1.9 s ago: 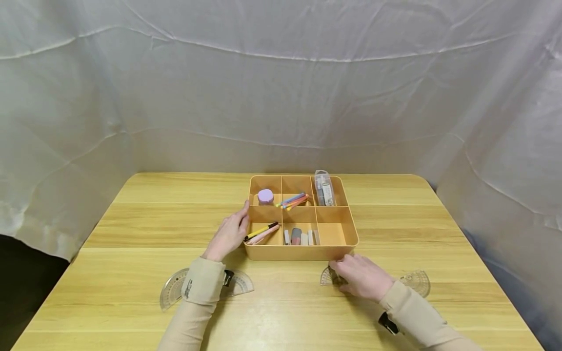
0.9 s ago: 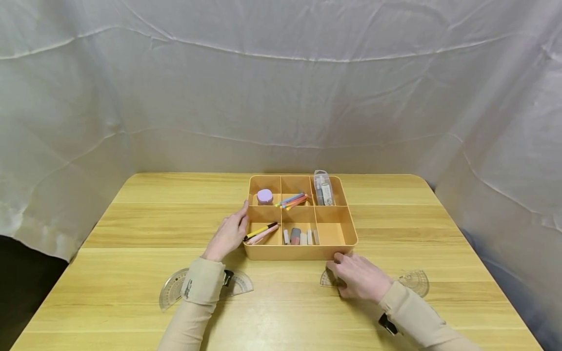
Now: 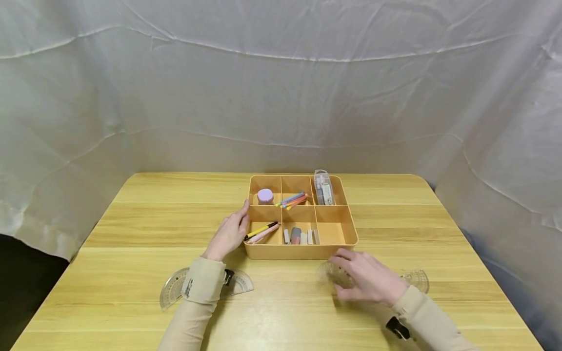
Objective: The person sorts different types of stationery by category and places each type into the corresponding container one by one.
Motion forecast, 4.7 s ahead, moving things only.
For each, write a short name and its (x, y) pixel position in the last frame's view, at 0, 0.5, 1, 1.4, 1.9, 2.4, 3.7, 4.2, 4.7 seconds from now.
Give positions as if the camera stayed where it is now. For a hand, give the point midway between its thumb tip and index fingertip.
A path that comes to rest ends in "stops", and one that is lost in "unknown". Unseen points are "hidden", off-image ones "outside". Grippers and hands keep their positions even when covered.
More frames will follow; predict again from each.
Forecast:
clear plastic protractor: (335, 273) (337, 248) (334, 222) (330, 217) (330, 220) (328, 228) (330, 235) stops
right hand: (333, 273) (336, 246) (335, 222) (333, 219) (334, 225) (335, 232) (340, 219) (395, 255) (394, 273)

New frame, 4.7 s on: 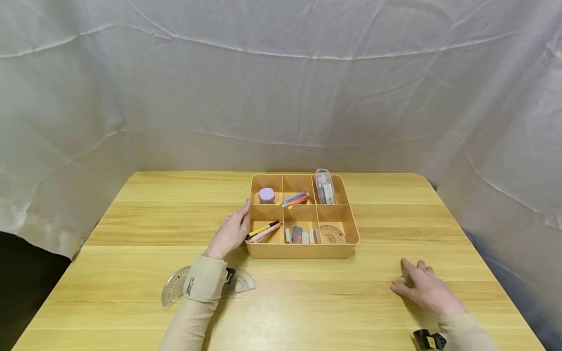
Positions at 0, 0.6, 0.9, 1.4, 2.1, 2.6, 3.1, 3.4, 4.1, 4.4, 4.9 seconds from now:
clear plastic protractor: (409, 279) (389, 256) (380, 248) (378, 244) (376, 239) (376, 240) (377, 240) (376, 239) (377, 237) (379, 236) (381, 229)
right hand: (395, 272) (382, 254) (372, 247) (372, 241) (372, 237) (374, 237) (376, 236) (376, 235) (377, 234) (377, 232) (378, 223)

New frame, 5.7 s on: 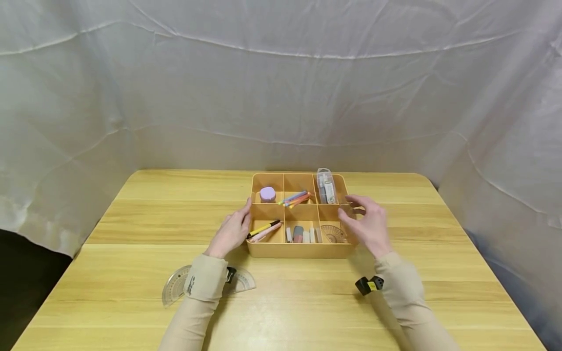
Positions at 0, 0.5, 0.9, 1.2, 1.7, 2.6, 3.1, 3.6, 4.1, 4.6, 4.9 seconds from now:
clear plastic protractor: (351, 212) (334, 215) (330, 219) (330, 220) (332, 232) stops
left hand: (252, 205) (252, 206) (252, 206) (252, 206) (252, 205) (252, 205) (252, 205) (251, 205) (244, 211) (241, 236) (240, 255)
right hand: (344, 205) (330, 214) (327, 217) (327, 216) (344, 207) (351, 207) stops

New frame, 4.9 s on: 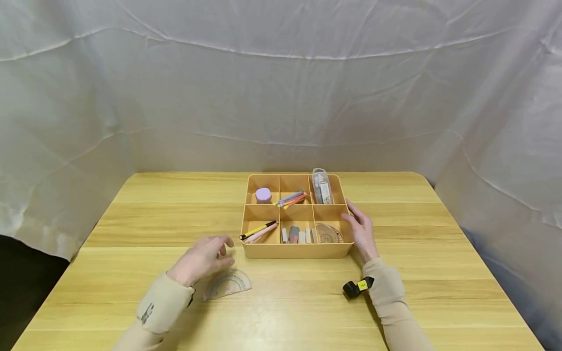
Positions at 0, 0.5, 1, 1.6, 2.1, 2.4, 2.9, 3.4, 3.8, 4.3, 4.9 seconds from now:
clear plastic protractor: (227, 284) (232, 283) (234, 283) (236, 282) (237, 280) (240, 281) (250, 280) (267, 274) (289, 256) (319, 229) hidden
left hand: (235, 256) (237, 282) (237, 285) (238, 284) (239, 280) (241, 278) (251, 278) (268, 270) (288, 254) (309, 234) unknown

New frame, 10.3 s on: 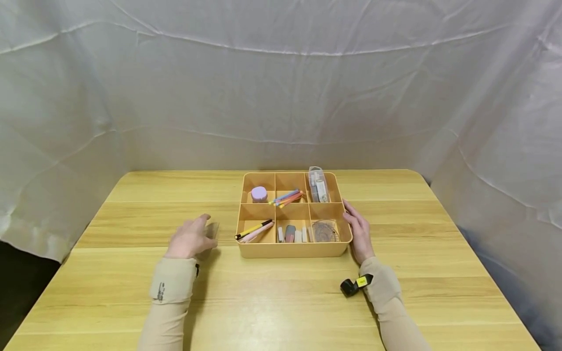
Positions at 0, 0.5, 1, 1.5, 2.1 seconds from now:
clear plastic protractor: (211, 231) (215, 213) (223, 201) (247, 204) (282, 210)
left hand: (214, 231) (220, 210) (228, 197) (246, 197) (281, 201)

